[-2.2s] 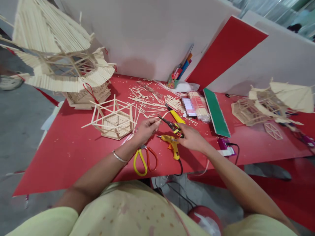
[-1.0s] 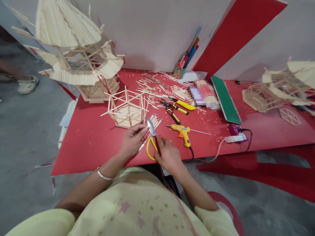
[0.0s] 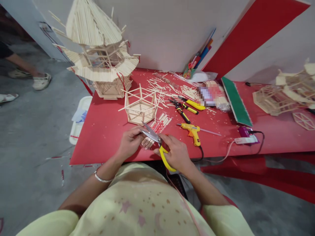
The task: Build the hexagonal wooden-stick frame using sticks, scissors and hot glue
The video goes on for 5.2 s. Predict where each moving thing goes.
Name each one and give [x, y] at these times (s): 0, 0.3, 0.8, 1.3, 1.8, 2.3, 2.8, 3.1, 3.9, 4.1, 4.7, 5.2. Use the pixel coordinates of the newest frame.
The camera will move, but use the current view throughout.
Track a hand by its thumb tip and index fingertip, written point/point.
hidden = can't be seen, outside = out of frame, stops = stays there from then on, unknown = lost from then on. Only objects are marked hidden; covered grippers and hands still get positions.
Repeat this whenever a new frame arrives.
scissors with red and yellow handles: [160, 143] [160, 144] [161, 144] [163, 143] [162, 144] [163, 143] [164, 143] [164, 144] [162, 143] [162, 143] [167, 140] [162, 135]
short wooden stick: hidden hidden hidden hidden [145, 133] [147, 132] [148, 133] [150, 133] hidden hidden [149, 131] [149, 128]
left hand: [147, 133]/[149, 135] [147, 135]/[148, 139] [148, 135]/[149, 138] [151, 134]/[150, 139] [149, 134]/[149, 141] [150, 134]/[147, 140] [152, 133]/[147, 142] [151, 133]/[148, 142] [152, 132]/[151, 133] [152, 131]/[151, 132] stops
right hand: [154, 148]/[158, 135] [154, 149]/[157, 137] [155, 149]/[158, 136] [156, 149]/[159, 137] [156, 149]/[158, 137] [157, 149]/[160, 136] [157, 148]/[159, 136] [159, 146]/[161, 138] [156, 148]/[159, 136] [156, 147]/[160, 136] [167, 145]/[169, 135] [160, 129]/[155, 131]

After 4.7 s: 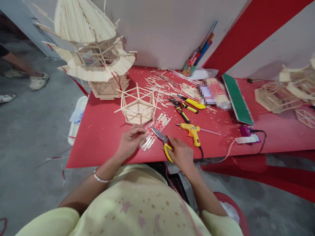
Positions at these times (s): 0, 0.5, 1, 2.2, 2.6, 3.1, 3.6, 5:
scissors with red and yellow handles: [165, 141] [161, 136] stops
yellow hot glue gun: [191, 130] [191, 130] [191, 130] [195, 111] [161, 92] [156, 91] [157, 92] [162, 104]
short wooden stick: [146, 133] [145, 131] [147, 130] [139, 118] [137, 118] [138, 116] [139, 116] [139, 113]
left hand: [148, 134]/[147, 133] [144, 137]/[146, 134] [152, 136]/[150, 135] [141, 118]/[141, 119] [137, 116]/[138, 118] [139, 113]/[140, 115] stops
right hand: [165, 146]/[168, 136] [158, 132]/[153, 134] [148, 127]/[148, 132] [189, 125]/[191, 121] [161, 103]/[170, 95] [159, 102]/[165, 92] [159, 103]/[165, 95] [166, 114]/[170, 107]

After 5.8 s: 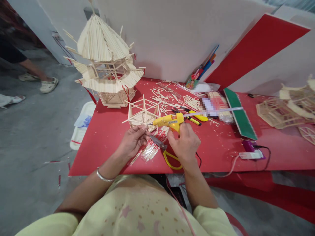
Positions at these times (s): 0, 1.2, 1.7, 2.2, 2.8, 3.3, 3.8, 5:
yellow hot glue gun: [171, 121] [198, 142] stops
left hand: [149, 127]/[147, 129] [148, 129]/[144, 133] [145, 126]/[145, 129] [144, 124]/[141, 128] [144, 121]/[144, 123] [146, 121]/[141, 128] stops
right hand: [172, 129]/[177, 124] [147, 131]/[145, 138] [149, 130]/[147, 140] [150, 127]/[149, 138] [149, 128]/[150, 140] [148, 129]/[150, 140] [146, 132]/[147, 136] [149, 131]/[147, 127]

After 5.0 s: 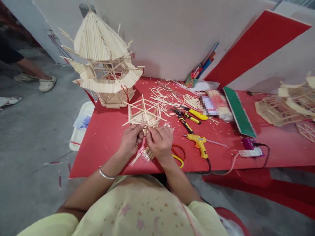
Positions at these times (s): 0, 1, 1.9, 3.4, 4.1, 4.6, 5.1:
left hand: [147, 123]/[141, 131] [147, 123]/[143, 130] [147, 124]/[143, 130] [143, 118]/[147, 117] stops
right hand: [150, 131]/[147, 127] [149, 132]/[147, 128] [149, 132]/[147, 128] [149, 131]/[148, 129] [151, 132]/[153, 129] [152, 131]/[151, 137] [151, 131]/[151, 137]

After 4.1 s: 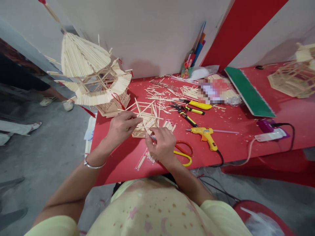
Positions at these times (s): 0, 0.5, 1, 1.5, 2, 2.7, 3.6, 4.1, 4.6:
right hand: [147, 134]/[149, 131] [148, 133]/[149, 139] stops

